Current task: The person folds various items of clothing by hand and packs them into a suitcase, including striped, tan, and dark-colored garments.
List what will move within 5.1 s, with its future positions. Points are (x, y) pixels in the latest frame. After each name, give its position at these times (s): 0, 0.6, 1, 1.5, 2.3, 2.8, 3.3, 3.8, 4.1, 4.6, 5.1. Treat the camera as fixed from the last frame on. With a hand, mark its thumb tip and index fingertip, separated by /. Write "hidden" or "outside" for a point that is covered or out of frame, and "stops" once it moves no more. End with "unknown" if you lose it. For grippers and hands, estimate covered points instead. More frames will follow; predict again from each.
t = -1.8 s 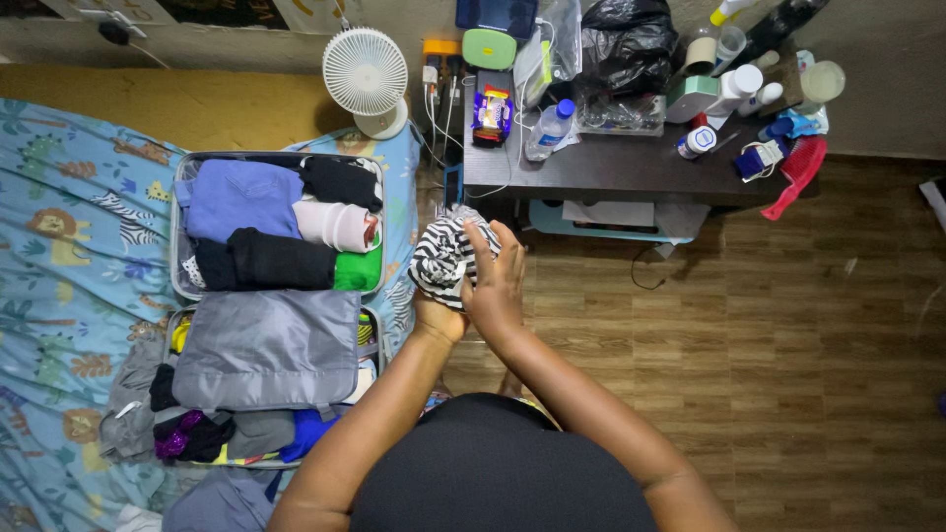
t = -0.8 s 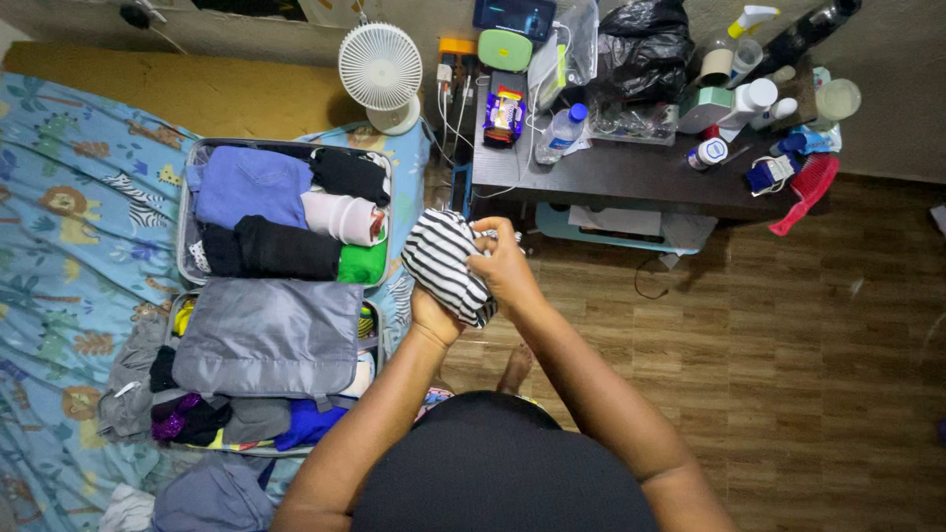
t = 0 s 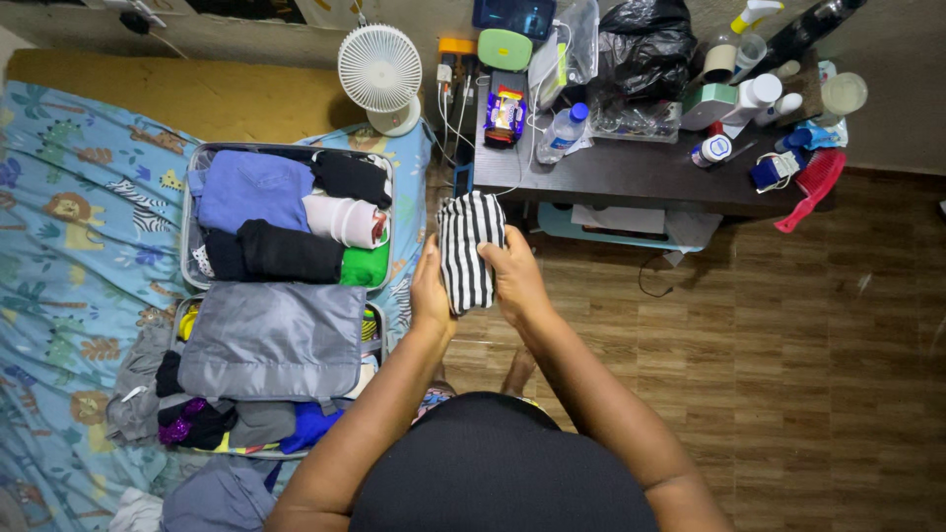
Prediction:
black-and-white striped garment: (470, 251) (457, 257) (463, 259) (453, 273) (453, 278) (466, 267) (439, 251) (417, 275) (430, 282) (450, 314) (462, 334)
left hand: (429, 247)/(440, 231) (422, 255)/(456, 242) (416, 251)/(451, 238) (414, 253)/(454, 243) (431, 266)/(457, 256) (429, 257)/(462, 239) (459, 270)/(452, 251) (417, 272)/(418, 261) (406, 281)/(414, 260) (433, 310)/(414, 276) (422, 310)/(423, 304)
right hand: (482, 245)/(482, 229) (462, 256)/(469, 240) (465, 262)/(466, 237) (472, 262)/(473, 248) (468, 269)/(477, 239) (476, 283)/(490, 247) (456, 277)/(461, 233) (431, 301)/(441, 239) (463, 285)/(441, 268) (473, 314)/(485, 301) (488, 333)/(496, 322)

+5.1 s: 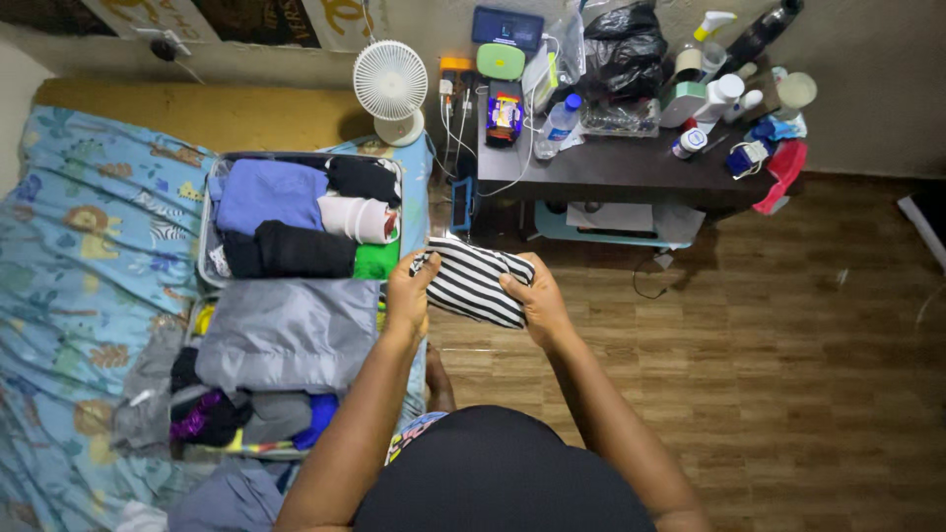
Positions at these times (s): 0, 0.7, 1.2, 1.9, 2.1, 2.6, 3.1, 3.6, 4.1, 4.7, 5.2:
black-and-white striped garment: (475, 281) (510, 449) outside outside outside outside outside outside stops
left hand: (438, 257)/(438, 252) (487, 412)/(478, 384) outside outside outside outside outside outside outside outside outside
right hand: (501, 276)/(509, 267) (521, 421)/(527, 398) outside outside outside outside outside outside outside outside outside

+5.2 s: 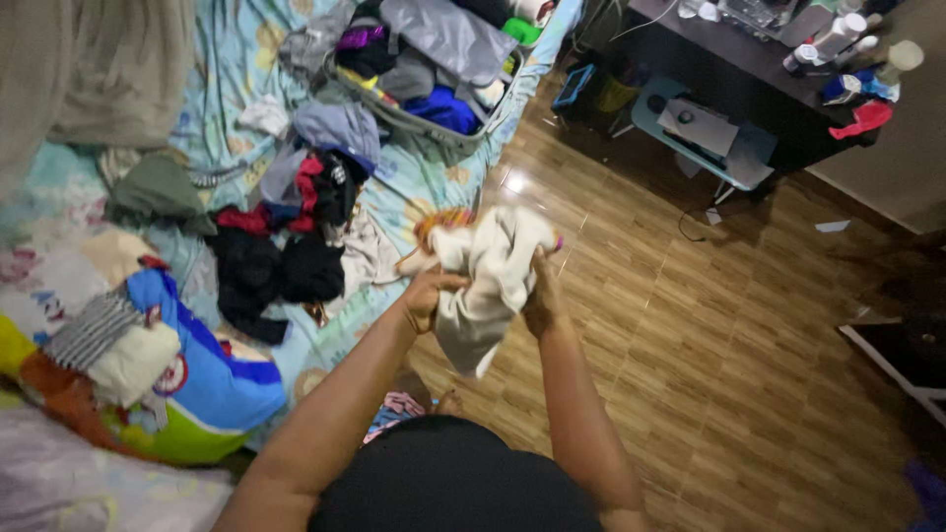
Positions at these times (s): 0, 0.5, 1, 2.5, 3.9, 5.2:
cream garment with orange patterned trim: (485, 278) (478, 252) (516, 196) outside outside outside
left hand: (466, 281)/(482, 264) (438, 221)/(446, 213) (523, 187)/(542, 181) outside outside outside
right hand: (516, 256)/(510, 245) (529, 234)/(532, 207) (571, 184)/(581, 172) outside outside outside

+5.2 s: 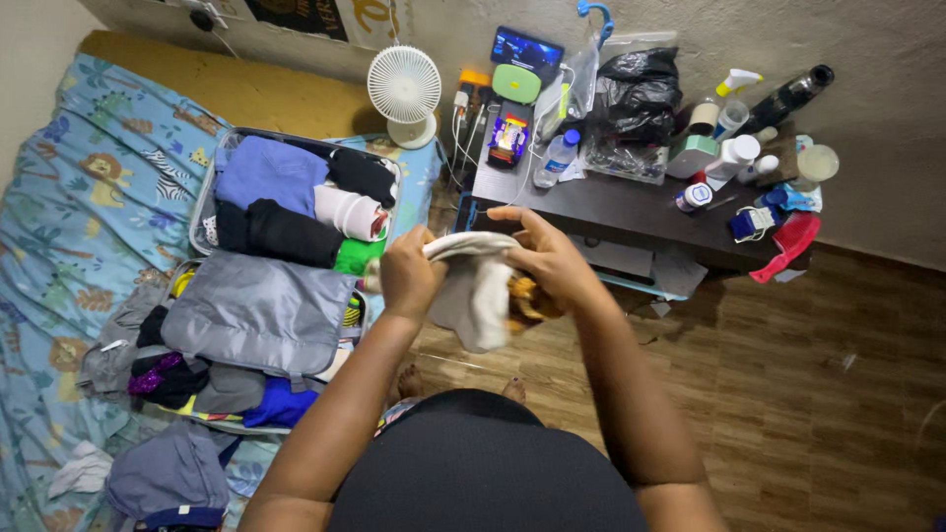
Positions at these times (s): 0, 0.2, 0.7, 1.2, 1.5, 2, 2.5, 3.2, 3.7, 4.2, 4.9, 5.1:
cream garment with orange patterned trim: (476, 284) (478, 273) (463, 245) (446, 273) (428, 292) (428, 295) (435, 317) (421, 292) (432, 279) (447, 321) (383, 435) (400, 490)
left hand: (441, 251)/(435, 248) (454, 277)/(464, 247) (432, 238)/(436, 221) (399, 258)/(381, 248) (395, 269)/(422, 260) (370, 266)/(423, 248) (438, 249)/(428, 246) (393, 281)/(428, 273) (411, 276)/(414, 268) (367, 312)/(406, 287) (383, 476)/(367, 440) outside/(341, 502)
right hand: (502, 256)/(490, 220) (495, 230)/(492, 199) (488, 260)/(517, 199) (456, 264)/(476, 258) (434, 273)/(421, 276) (428, 283)/(436, 254) (445, 308)/(437, 265) (448, 286)/(442, 250) (446, 297)/(445, 259) (475, 332)/(441, 304) (400, 500)/(394, 438) outside/(394, 497)

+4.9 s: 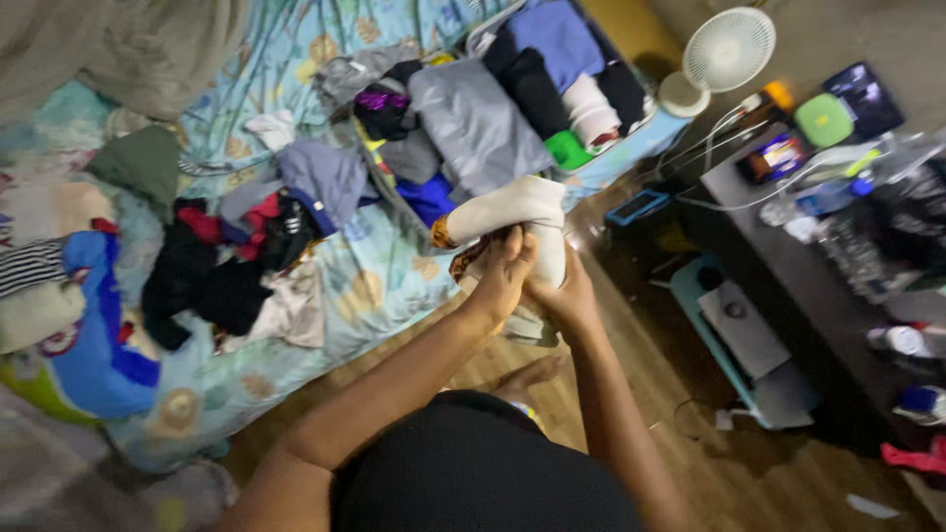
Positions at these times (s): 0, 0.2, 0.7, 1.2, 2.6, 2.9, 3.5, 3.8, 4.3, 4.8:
cream garment with orange patterned trim: (520, 236) (500, 285) (464, 356) (328, 433) outside outside stops
red garment: (256, 223) (256, 223) (256, 223) (256, 223) (256, 223) (256, 223) (214, 292) (213, 286) (97, 331) (87, 307)
left hand: (536, 248)/(528, 221) (495, 282)/(478, 244) (463, 380)/(454, 343) (320, 436)/(312, 409) outside outside (131, 386)/(136, 372) (157, 345)/(163, 338) (102, 352)/(134, 347) (69, 336)/(123, 316)
right hand: (525, 279)/(549, 237) (511, 320)/(516, 276) (495, 373)/(481, 334) (262, 405)/(256, 381) outside (60, 382)/(46, 359) (249, 289)/(263, 297) (276, 304)/(282, 297) (151, 350)/(154, 355) (211, 328)/(224, 323)

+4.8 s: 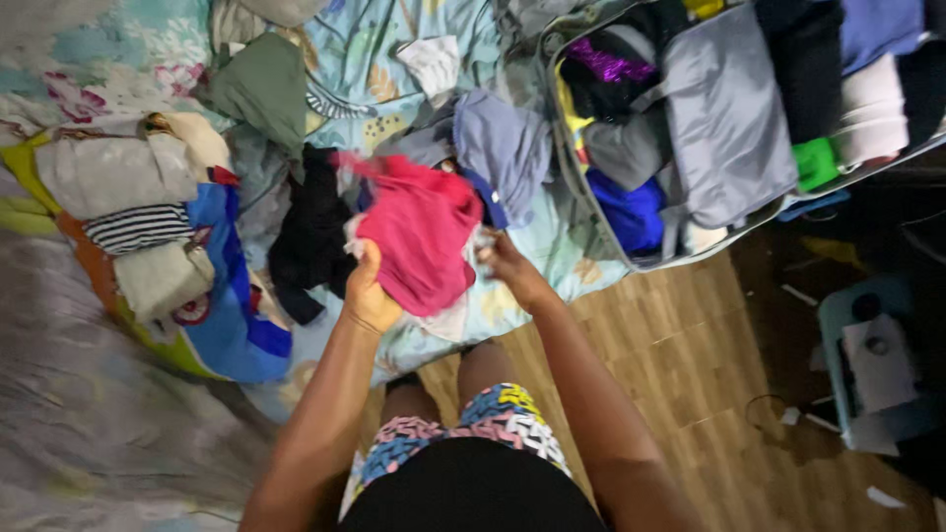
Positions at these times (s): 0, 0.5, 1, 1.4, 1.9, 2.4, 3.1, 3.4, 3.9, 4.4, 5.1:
red garment: (418, 232) (525, 245) (574, 352) (811, 346) outside outside outside outside outside outside (936, 39)
left hand: (367, 246)/(402, 223) (471, 266)/(476, 255) (526, 304)/(534, 305) (694, 306)/(726, 320) (899, 262)/(891, 245) outside outside outside outside outside (895, 97)/(927, 54)
right hand: (483, 252)/(479, 240) (501, 309)/(500, 299) (657, 363)/(662, 353) (914, 376)/(906, 353) outside outside outside outside outside outside (895, 94)/(925, 56)

